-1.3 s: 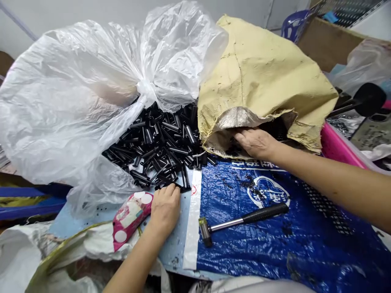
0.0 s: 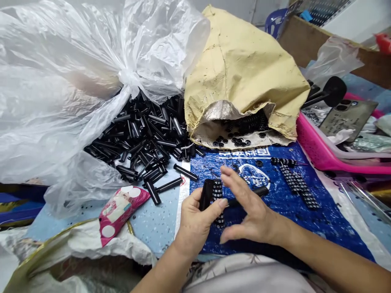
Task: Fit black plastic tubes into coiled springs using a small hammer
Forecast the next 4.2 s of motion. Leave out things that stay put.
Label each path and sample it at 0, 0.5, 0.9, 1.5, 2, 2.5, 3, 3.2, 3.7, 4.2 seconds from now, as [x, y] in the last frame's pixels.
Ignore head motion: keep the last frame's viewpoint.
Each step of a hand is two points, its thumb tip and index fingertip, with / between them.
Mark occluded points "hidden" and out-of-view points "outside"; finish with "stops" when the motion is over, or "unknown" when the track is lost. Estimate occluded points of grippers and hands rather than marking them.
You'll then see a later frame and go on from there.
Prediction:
small hammer with black grip: [233, 201] [233, 201] [226, 208] [218, 211] [219, 213] [233, 202] [235, 198] stops
black plastic tube piece: [206, 195] [211, 202] [195, 205] [185, 222] [185, 221] hidden hidden hidden hidden hidden
black plastic tube piece: [169, 186] [169, 186] [169, 186] [169, 186] [169, 186] [169, 186] [176, 180] [177, 183] [174, 197] [198, 200]
black and silver coil-like strip: [218, 202] [217, 205] [198, 205] hidden hidden hidden hidden hidden hidden hidden
black and silver coil-like strip: hidden hidden hidden hidden hidden hidden hidden hidden [247, 139] [240, 183]
left hand: [226, 199]/[220, 191] [214, 192]/[220, 191] [199, 202]/[197, 197] [197, 217]/[188, 212] [199, 218]/[186, 211] [157, 228]/[157, 221] [179, 183]/[173, 196] [179, 183]/[176, 186] [182, 189]/[179, 186] [205, 192]/[207, 199]
right hand: [220, 234]/[221, 176] [217, 230]/[224, 191] [222, 217]/[217, 198] [223, 214]/[214, 207] [224, 216]/[215, 207] [227, 203]/[226, 199] [227, 124]/[231, 125] [226, 129]/[232, 122] [247, 145]/[245, 137] [236, 160]/[224, 167]

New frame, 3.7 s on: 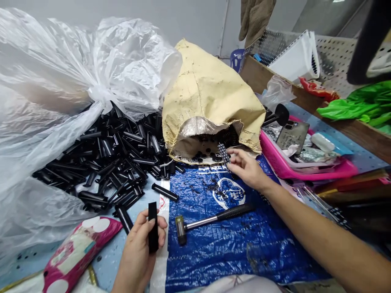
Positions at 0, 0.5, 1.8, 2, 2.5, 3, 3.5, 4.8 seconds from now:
small hammer with black grip: [215, 218] [215, 218] [215, 218] [220, 224] [203, 226] [209, 239] [216, 214] [216, 214]
black plastic tube piece: [153, 226] [180, 226] [187, 231] [165, 229] [167, 239] [142, 274] hidden hidden
black plastic tube piece: [165, 192] [165, 192] [165, 192] [165, 192] [165, 192] [165, 192] [169, 192] [171, 231]
black and silver coil-like strip: [224, 155] [220, 202] [191, 234] [170, 227] hidden hidden hidden hidden
left hand: [161, 216]/[159, 211] [187, 215]/[189, 223] [192, 224]/[192, 217] [173, 227]/[171, 219] [178, 237]/[169, 237] [146, 284]/[141, 276] [168, 195]/[170, 200] [175, 219]/[175, 224]
right hand: [225, 162]/[223, 154] [215, 179]/[205, 186] [197, 262]/[197, 210] [208, 230]/[203, 222] [200, 234]/[191, 230] [205, 243]/[199, 237] [214, 183]/[213, 184] [216, 146]/[212, 135]

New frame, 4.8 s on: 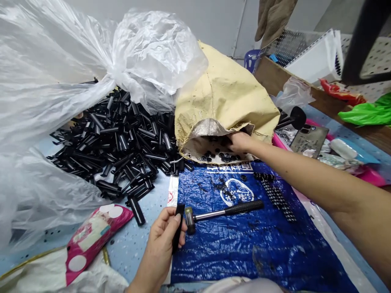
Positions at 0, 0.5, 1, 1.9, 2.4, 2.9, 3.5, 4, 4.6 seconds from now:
small hammer with black grip: [224, 212] [224, 212] [224, 212] [224, 212] [248, 227] [254, 221] stops
black plastic tube piece: [178, 224] [180, 227] [189, 219] hidden hidden [200, 218] [203, 213] [200, 213] [203, 222]
black and silver coil-like strip: hidden hidden [243, 189] [266, 193] stops
black and silver coil-like strip: hidden hidden hidden hidden [244, 161] [237, 209] [230, 209] [213, 211] [207, 224]
left hand: [183, 212]/[182, 218] [182, 216]/[182, 219] [196, 210]/[197, 217] [189, 221]/[198, 222] [212, 219]/[216, 225] [206, 206]/[207, 212] [220, 208]/[215, 209] [206, 209]/[209, 215] [208, 211]/[207, 209]
right hand: [224, 146]/[221, 136] [220, 150]/[222, 137] [240, 198]/[235, 174] [237, 144]/[244, 135] [245, 165]/[239, 157] [234, 171]/[227, 184] [230, 182]/[216, 187] [211, 243]/[216, 193] [202, 253]/[206, 205]

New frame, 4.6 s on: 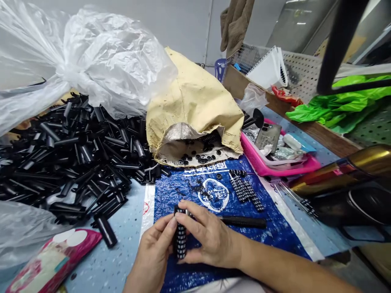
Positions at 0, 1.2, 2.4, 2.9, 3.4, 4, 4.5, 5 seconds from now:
small hammer with black grip: [224, 221] [190, 266] [216, 232] stops
black plastic tube piece: [176, 232] [163, 239] hidden hidden hidden hidden hidden hidden
black plastic tube piece: [106, 231] [106, 231] [118, 225] [126, 239] [163, 233] [181, 216] [177, 230] [173, 241]
black and silver coil-like strip: hidden hidden hidden [210, 148] [204, 196] [192, 202] [182, 233] [178, 240]
left hand: [181, 219]/[183, 216] [167, 244]/[158, 240] [114, 228]/[107, 227] [133, 225]/[131, 220] [170, 219]/[171, 222] [198, 213]/[195, 210] [174, 213]/[184, 222] [174, 227]/[177, 222]
right hand: [178, 266]/[178, 213] [190, 267]/[186, 268] [212, 145]/[218, 140] [206, 149]/[210, 148] [202, 178]/[195, 186] [197, 203]/[189, 181] [184, 257]/[182, 222] [190, 278]/[185, 220]

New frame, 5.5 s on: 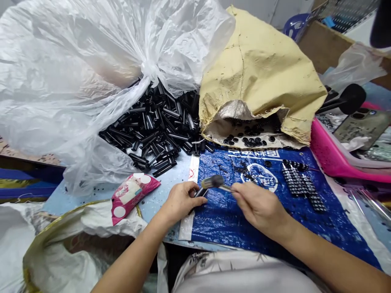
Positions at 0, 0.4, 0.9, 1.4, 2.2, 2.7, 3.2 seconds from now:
small hammer with black grip: [241, 193] [229, 217] [256, 223] [264, 218] [264, 218] hidden hidden
yellow woven sack: [260, 80] [260, 80] [260, 80] [260, 80] [260, 80] [256, 76] [249, 76]
white woven sack with yellow rim: [89, 248] [89, 248] outside outside outside hidden hidden
large translucent plastic bag: [98, 67] [98, 67] [98, 67] [98, 67] [98, 67] [98, 67] [139, 42]
left hand: [207, 200]/[202, 196] [208, 204]/[199, 194] [126, 264]/[116, 244] outside outside/[162, 277] [256, 106]/[257, 96] [205, 42]/[200, 44]
right hand: [236, 194]/[231, 193] [217, 226]/[213, 223] [243, 242]/[239, 227] [177, 279]/[169, 287] [178, 284]/[174, 270] [246, 106]/[237, 94] [250, 82]/[248, 89]

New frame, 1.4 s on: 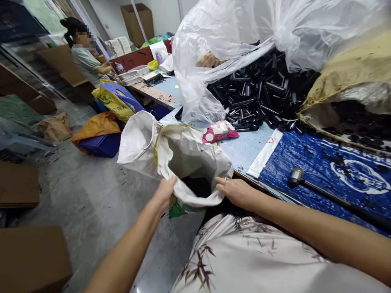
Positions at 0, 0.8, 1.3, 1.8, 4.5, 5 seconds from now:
yellow woven sack: [357, 94] [357, 94] outside outside hidden hidden
white woven sack with yellow rim: [186, 167] [193, 135] hidden hidden hidden hidden
large translucent plastic bag: [257, 37] [257, 37] [257, 37] [274, 8] [276, 39] [276, 39]
left hand: [181, 179]/[179, 181] [211, 193]/[221, 180] outside [366, 5]/[354, 9] unknown
right hand: [228, 189]/[219, 190] [250, 173]/[246, 169] [388, 85]/[382, 69] outside unknown

